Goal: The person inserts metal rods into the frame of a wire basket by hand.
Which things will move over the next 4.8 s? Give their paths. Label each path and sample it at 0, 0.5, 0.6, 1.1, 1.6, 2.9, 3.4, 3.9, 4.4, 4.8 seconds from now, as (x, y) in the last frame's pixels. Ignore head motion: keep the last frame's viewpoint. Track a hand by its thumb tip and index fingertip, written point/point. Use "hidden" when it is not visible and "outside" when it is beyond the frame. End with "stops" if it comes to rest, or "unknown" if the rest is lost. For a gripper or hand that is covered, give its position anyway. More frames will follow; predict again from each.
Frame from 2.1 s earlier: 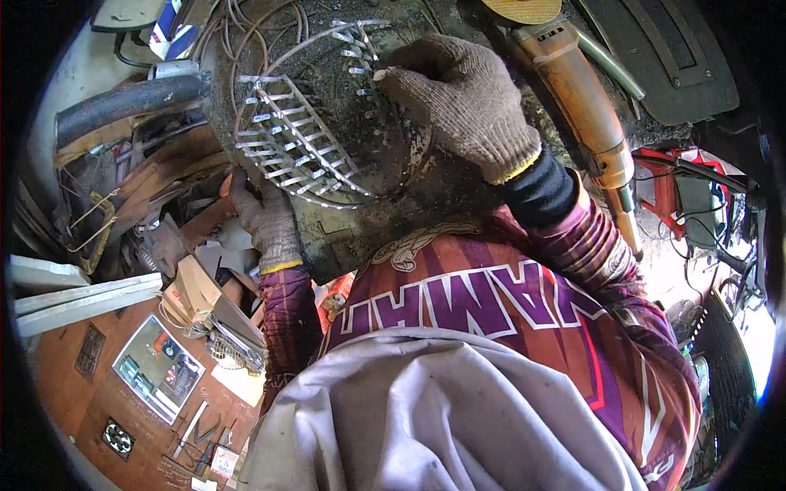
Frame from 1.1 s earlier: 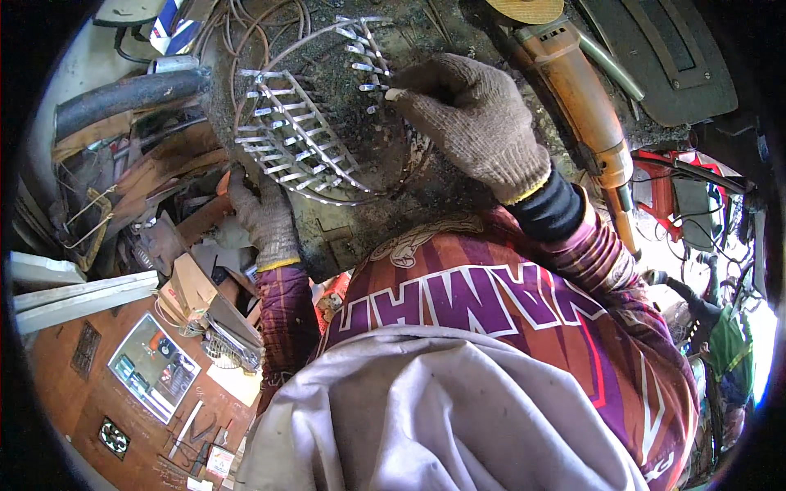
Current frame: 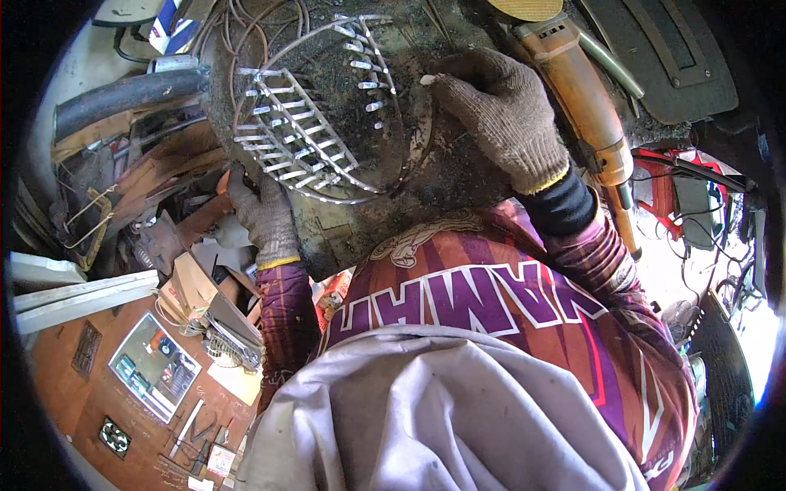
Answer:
thick white chalk piece: (427, 80) (417, 107) (413, 111) (404, 111) (400, 112) (406, 131) (401, 131) (440, 131) (407, 148) (428, 140)
right hand: (429, 87)/(436, 76) (418, 113)/(425, 103) (416, 116)/(423, 104) (410, 116)/(419, 102) (406, 118)/(411, 102) (412, 138)/(417, 125) (407, 142)/(412, 124) (447, 140)/(454, 128) (414, 158)/(417, 141) (429, 150)/(434, 134)

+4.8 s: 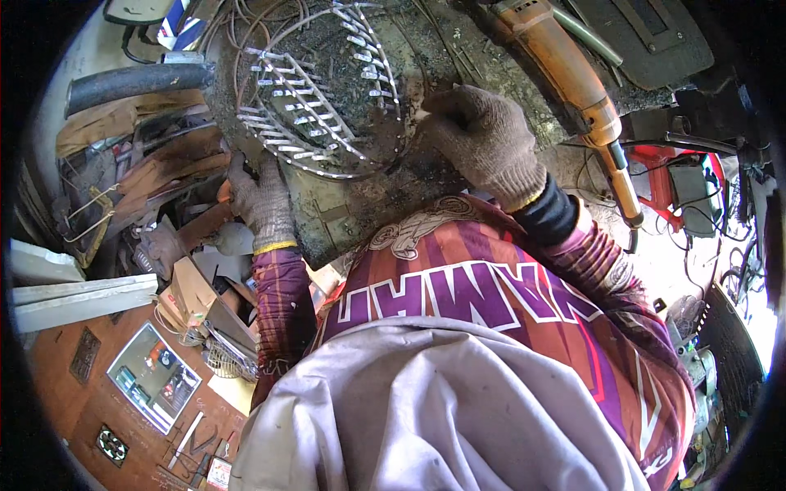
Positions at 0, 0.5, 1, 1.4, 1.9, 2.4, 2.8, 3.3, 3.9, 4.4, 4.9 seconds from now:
thick white chalk piece: (421, 115) (409, 118) (453, 123) (420, 145) (496, 97) (505, 84) (511, 92) (406, 168) stops
flat grey-white chalk sliver: hidden hidden (461, 96) (461, 96) (461, 96) (461, 96) (461, 96) (461, 96) (461, 96) (461, 81) (461, 68)
left hand: (265, 154)/(241, 149) (266, 153)/(239, 150) (269, 150)/(240, 150) (269, 146)/(241, 144) (279, 142)/(252, 140) (271, 145)/(250, 146) (313, 203)/(292, 185) (346, 208)/(328, 182) (344, 210)/(330, 189) (334, 198)/(320, 182) (336, 200)/(320, 181)
right hand: (422, 123)/(427, 112) (414, 124)/(420, 112) (456, 132)/(460, 118) (430, 150)/(434, 130) (496, 99)/(501, 89) (510, 82)/(517, 75) (514, 93)/(521, 83) (430, 167)/(423, 151) (438, 162)/(433, 147) (470, 95)/(476, 74) (460, 79)/(476, 66)

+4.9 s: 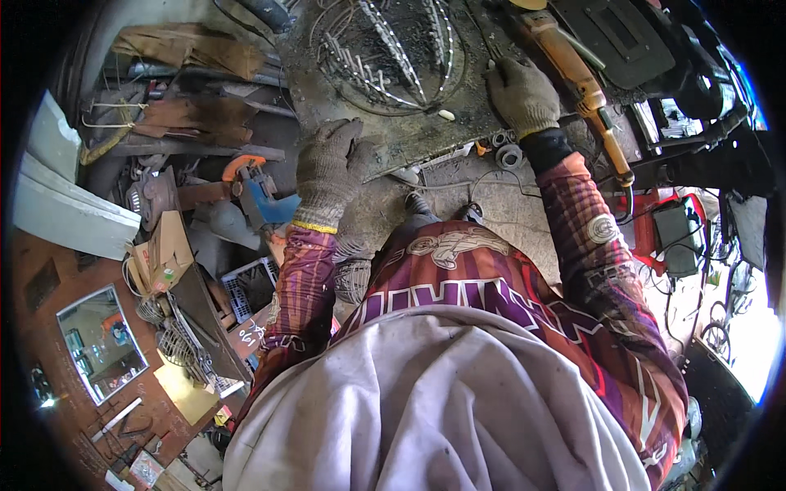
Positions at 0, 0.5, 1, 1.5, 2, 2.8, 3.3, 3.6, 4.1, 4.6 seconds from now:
thick white chalk piece: (447, 115) (447, 115) (444, 113) (447, 118) (479, 82) (474, 86) (474, 86) (474, 86) (474, 86) hidden
flat grey-white chalk sliver: (491, 64) (496, 69) hidden hidden hidden (534, 68) (360, 125) (348, 126) (336, 104) (340, 85)
left hand: (367, 145)/(358, 125) (363, 143)/(356, 133) (387, 172)/(377, 133) (377, 169)/(374, 150) (368, 142)/(366, 124) (309, 88)/(310, 81) (332, 77)/(334, 65) (331, 72)/(330, 68) (334, 90)/(337, 82) (323, 88)/(328, 86)
right hand: (490, 70)/(501, 67) (499, 81)/(500, 68) (448, 122)/(455, 110) (450, 126)/(453, 117) (478, 90)/(485, 85) (531, 78)/(533, 70) (365, 140)/(373, 121) (353, 140)/(359, 122) (338, 119)/(349, 108) (337, 97)/(348, 95)

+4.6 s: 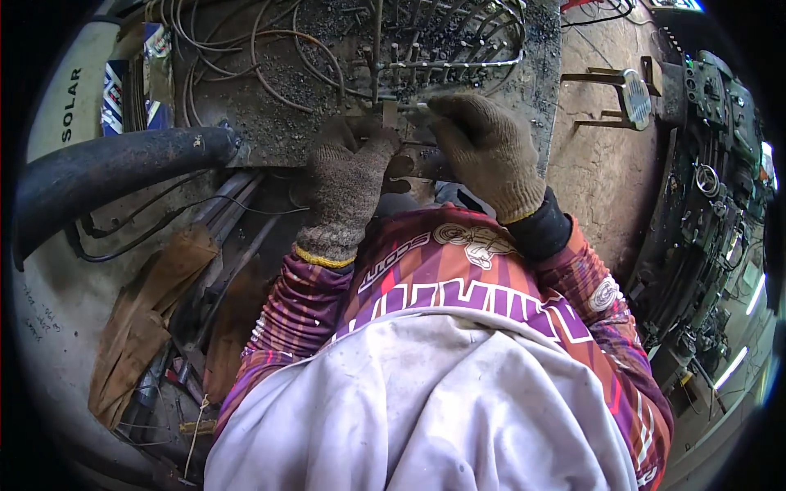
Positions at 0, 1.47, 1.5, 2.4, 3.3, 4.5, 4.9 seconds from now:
flat grey-white chalk sliver: (421, 107) (426, 108) (423, 107) hidden (465, 116) hidden (473, 114)
flat metal gauge with cross rod: (391, 117) (405, 120) (405, 119) (405, 118) (425, 126) (422, 124) (430, 121)
left hand: (391, 133)/(381, 128) (409, 138)/(397, 131) (408, 137)/(395, 131) (413, 138)/(404, 136) (422, 145)/(410, 138) (426, 138)/(412, 138) (429, 139)/(418, 136)
right hand: (435, 120)/(432, 109) (439, 121)/(440, 110) (437, 120)/(438, 109) (422, 119)/(427, 112) (477, 133)/(475, 123) (478, 130)/(478, 122) (484, 125)/(483, 114)

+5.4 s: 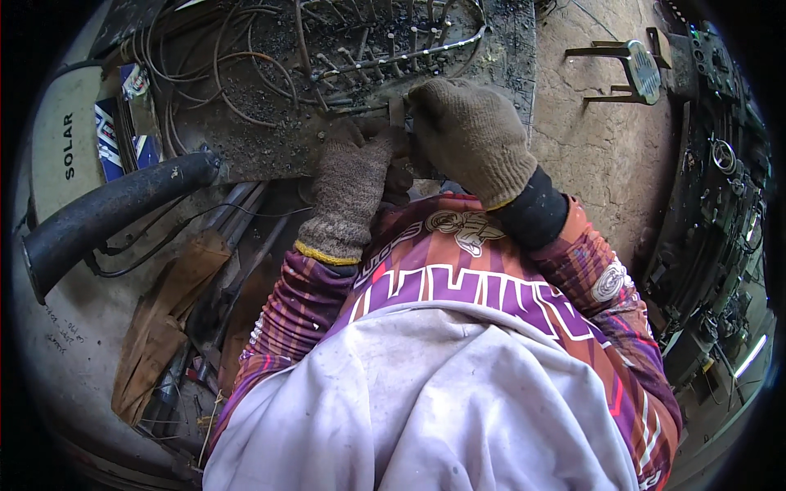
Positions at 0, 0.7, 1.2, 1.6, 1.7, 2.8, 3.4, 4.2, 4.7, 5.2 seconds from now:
flat grey-white chalk sliver: (445, 105) (453, 106) hidden hidden hidden (439, 85) hidden hidden hidden hidden
flat metal gauge with cross rod: (397, 114) (417, 116) (414, 110) (412, 111) (411, 111) (427, 106) (427, 103) (439, 100) stops
left hand: (393, 136)/(386, 133) (414, 136)/(403, 131) (416, 126)/(413, 128) (413, 128)/(416, 131) (415, 129)/(414, 130) (431, 122)/(431, 123) (433, 124)/(429, 124) (447, 114)/(442, 119) (448, 117)/(452, 118) (447, 116)/(444, 121)
right hand: (419, 111)/(423, 105) (464, 119)/(466, 110) (463, 100)/(464, 95) (430, 109)/(433, 101) (429, 111)/(434, 103) (457, 94)/(457, 85) (444, 109)/(449, 97) (489, 88)/(485, 79) (463, 89)/(458, 79) (486, 94)/(484, 83)

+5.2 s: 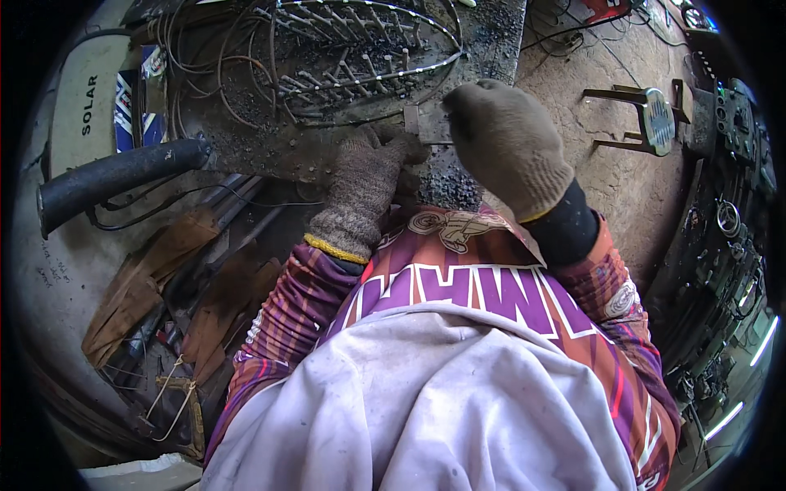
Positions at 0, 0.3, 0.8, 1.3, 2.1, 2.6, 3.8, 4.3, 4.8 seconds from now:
flat grey-white chalk sliver: hidden (460, 105) hidden hidden hidden hidden hidden (437, 142) (437, 142)
flat metal gauge with cross rod: (411, 120) (426, 118) (424, 114) (423, 113) (438, 110) (436, 107) (439, 109) (406, 165) (409, 156)
left hand: (412, 139)/(412, 143) (428, 134)/(425, 130) (422, 130)/(426, 125) (419, 130)/(421, 126) (443, 132)/(440, 124) (445, 127)/(440, 119) (447, 129)/(445, 126) (401, 172)/(395, 168) (398, 172)/(392, 150)
right hand: (454, 121)/(455, 109) (475, 113)/(478, 104) (456, 97)/(452, 86) (439, 108)/(444, 97) (469, 86)/(464, 77) (456, 91)/(458, 82) (477, 92)/(475, 83) (464, 113)/(465, 105) (466, 3)/outside

